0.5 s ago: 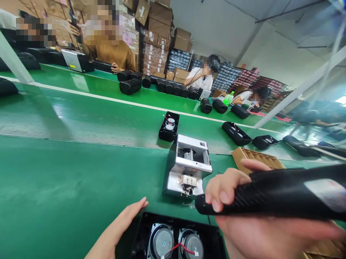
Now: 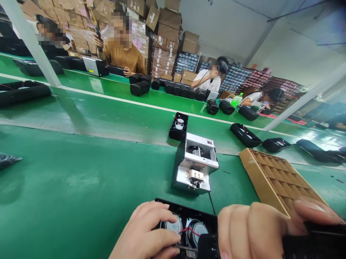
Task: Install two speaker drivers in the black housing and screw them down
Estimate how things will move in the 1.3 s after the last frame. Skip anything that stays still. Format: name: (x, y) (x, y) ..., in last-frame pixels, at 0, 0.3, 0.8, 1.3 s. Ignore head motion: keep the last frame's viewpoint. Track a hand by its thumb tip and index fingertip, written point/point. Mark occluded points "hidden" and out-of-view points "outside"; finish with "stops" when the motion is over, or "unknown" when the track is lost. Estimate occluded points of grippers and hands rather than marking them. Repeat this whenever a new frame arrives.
black electric screwdriver: (287, 246) outside (221, 244) (202, 231)
left hand: (176, 243)/(177, 239) (168, 248)/(171, 249) outside/(152, 197) outside/(157, 198)
right hand: (281, 246)/outside (277, 228)/outside (208, 209)/(183, 200) (198, 216)/(182, 207)

